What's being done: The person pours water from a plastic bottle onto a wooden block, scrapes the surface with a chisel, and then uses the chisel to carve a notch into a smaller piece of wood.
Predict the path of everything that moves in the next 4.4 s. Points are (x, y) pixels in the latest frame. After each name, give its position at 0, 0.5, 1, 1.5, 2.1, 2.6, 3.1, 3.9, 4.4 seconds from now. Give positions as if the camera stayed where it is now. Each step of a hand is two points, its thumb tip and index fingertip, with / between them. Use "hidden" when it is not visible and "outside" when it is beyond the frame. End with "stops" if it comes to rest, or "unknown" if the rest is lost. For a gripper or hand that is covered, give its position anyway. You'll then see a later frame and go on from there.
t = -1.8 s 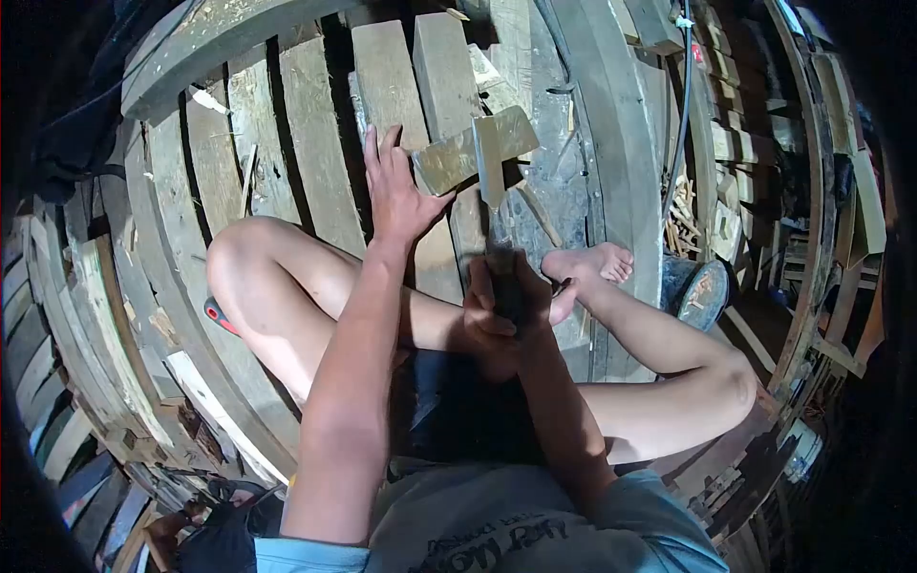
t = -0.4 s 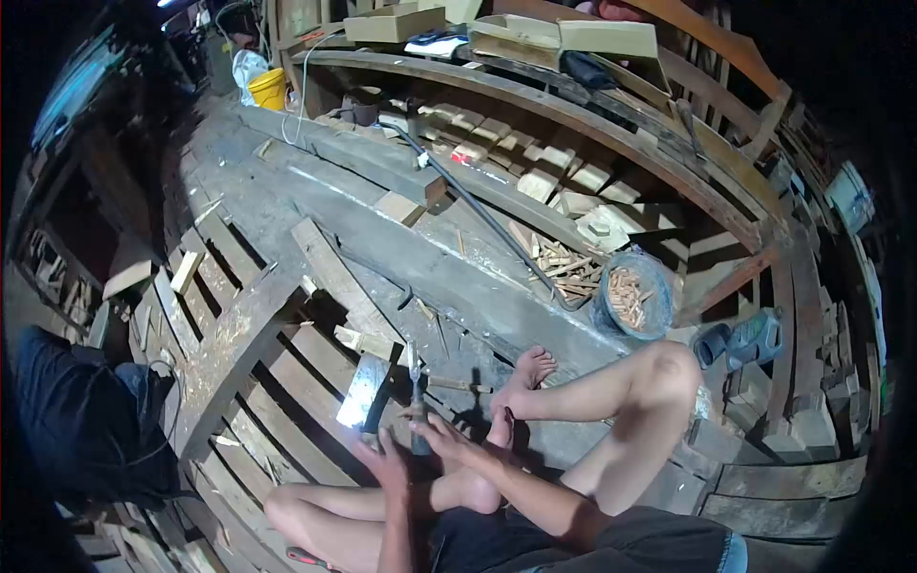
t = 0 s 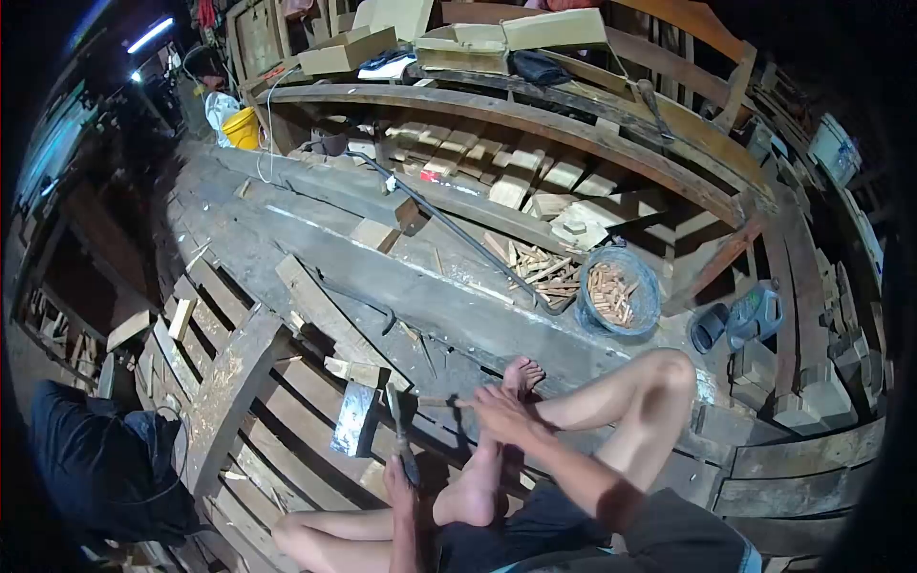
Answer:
left hand: (391, 456)/(409, 463) (391, 451)/(404, 457) (405, 449)/(405, 450) (406, 457)/(396, 458) (403, 463)/(385, 460) (473, 428)/(462, 415) (500, 419)/(489, 399) (495, 423)/(492, 403) (487, 424)/(487, 412)
right hand: (480, 422)/(471, 404) (537, 441)/(509, 436) (525, 440)/(506, 430) (510, 435)/(497, 423) (501, 436)/(485, 418) (508, 424)/(491, 408) (506, 417)/(495, 401) (509, 415)/(502, 400) (536, 412)/(525, 400)

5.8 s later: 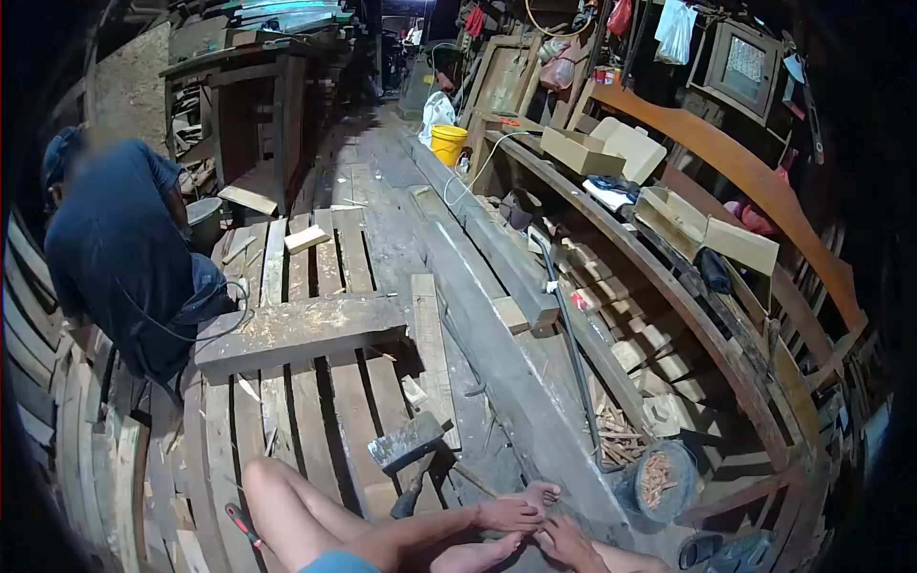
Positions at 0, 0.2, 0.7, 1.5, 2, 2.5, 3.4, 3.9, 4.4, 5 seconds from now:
clear plastic bottle with red label: (593, 317) (593, 317) (593, 317) (594, 315) (588, 317) (614, 300) (611, 305) (618, 301) (626, 296) (570, 315)
left hand: (523, 530)/(535, 524) (519, 527)/(530, 523) (499, 526)/(491, 521) (462, 528)/(462, 520) (527, 501)/(523, 497) (519, 503)/(518, 496) (460, 534)/(458, 522) unknown
right hand: (540, 541)/(541, 528) (565, 550)/(567, 536) (610, 531)/(613, 531) (610, 343)/(618, 338) (596, 334)/(609, 332) (619, 328)/(622, 331) (599, 317)/(611, 326) unknown

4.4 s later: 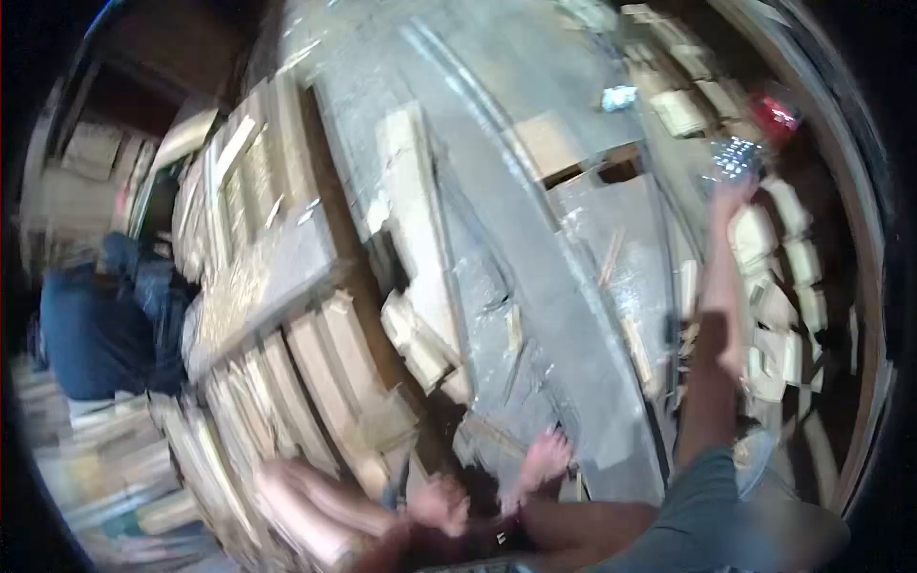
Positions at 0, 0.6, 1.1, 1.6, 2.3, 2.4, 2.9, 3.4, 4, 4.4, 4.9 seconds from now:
chisel with dark handle: (397, 480) (397, 470) (354, 478) (348, 470) stops
clear plastic bottle with red label: (758, 136) (566, 476) (405, 561) (365, 519) (341, 509) (341, 508) (335, 509) (332, 510) (326, 511) (310, 514) (291, 514)
left hand: (465, 509)/(462, 502) (404, 483)/(377, 471) (361, 497)/(345, 480) (353, 482)/(340, 471) stops
right hand: (717, 166)/(748, 164) (581, 572)/(672, 490) outside outside/(372, 525) outside/(327, 514) outside/(317, 512) outside/(315, 511) outside/(306, 508) outside/(299, 504) outside/(275, 501) (298, 566)/(259, 495)

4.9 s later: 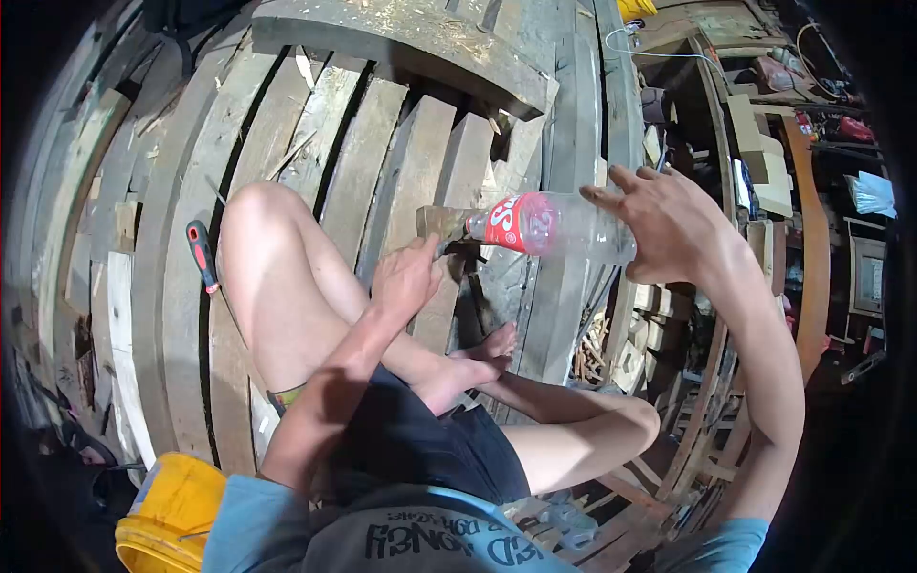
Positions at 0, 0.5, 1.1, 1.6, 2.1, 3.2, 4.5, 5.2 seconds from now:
chisel with dark handle: (440, 248) (437, 248) (439, 247) (439, 248) (447, 244) (483, 258) (459, 267) (464, 252)
clear plastic bottle with red label: (552, 228) (542, 225) (539, 231) (557, 243) (602, 266) (585, 317) stops
left hand: (431, 266)/(428, 248) (428, 270)/(426, 248) (434, 269)/(426, 248) (436, 271)/(429, 247) (439, 262)/(432, 242) (483, 279)/(471, 246) (426, 243)/(434, 202) (435, 249)/(445, 206)
right hand: (641, 264)/(597, 188) (631, 253)/(585, 185) (625, 262)/(582, 193) (649, 301)/(612, 215) (620, 345)/(640, 285) (466, 298)/(469, 282) (456, 282)/(458, 295) (462, 265)/(459, 270)

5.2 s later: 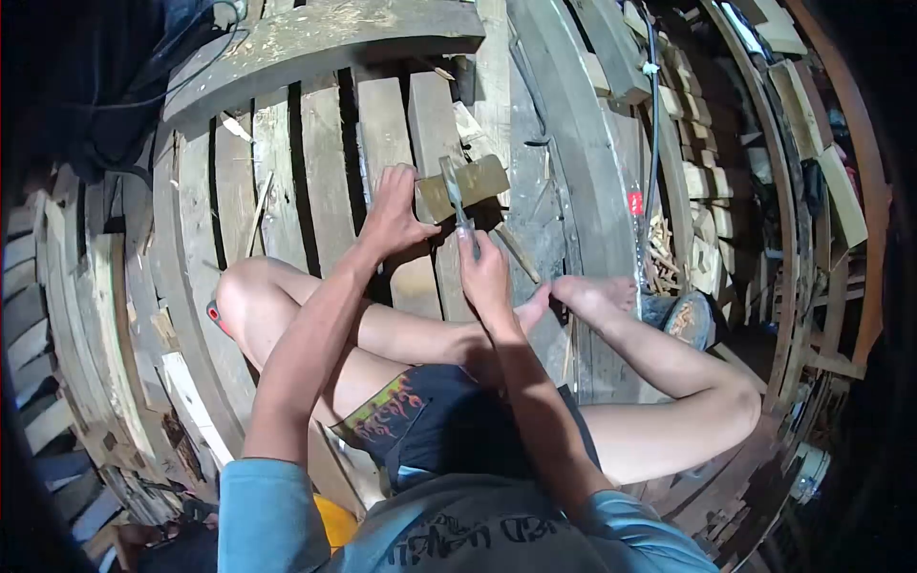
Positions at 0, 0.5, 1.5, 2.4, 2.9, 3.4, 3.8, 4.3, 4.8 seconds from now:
chisel with dark handle: (461, 216) (463, 230) (488, 198) (477, 219) (485, 202) (488, 199) (464, 229) (471, 213) (492, 197)
right hand: (462, 232)/(467, 235) (472, 248)/(480, 248) (485, 214)/(497, 225) (477, 233)/(494, 239) (480, 217)/(492, 228) (482, 217)/(495, 223) (466, 247)/(482, 253) (472, 232)/(483, 238) (488, 214)/(497, 227)

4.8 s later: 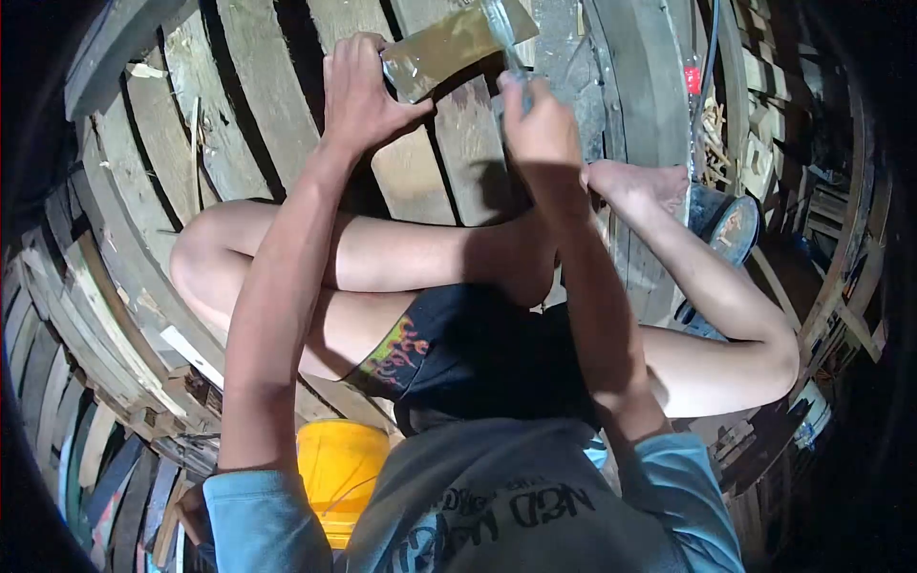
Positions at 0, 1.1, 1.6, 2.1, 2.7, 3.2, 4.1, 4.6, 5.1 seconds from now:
chisel with dark handle: (513, 60) (505, 71) (542, 61) (544, 103) (528, 98) (501, 91) (488, 78) (480, 83) (490, 69)
left hand: (418, 103)/(387, 50) (421, 96)/(386, 48) (422, 94)/(386, 46) (422, 93)/(386, 47) (416, 95)/(386, 45) (418, 95)/(386, 45) (425, 104)/(405, 44) (425, 93)/(404, 37) (412, 91)/(398, 34)
right hand: (508, 85)/(522, 99) (501, 99)/(522, 106) (544, 70)/(553, 87) (574, 131)/(512, 133) (548, 128)/(494, 128) (516, 109)/(476, 115) (488, 108)/(497, 103) (473, 108)/(490, 120) (478, 88)/(494, 112)

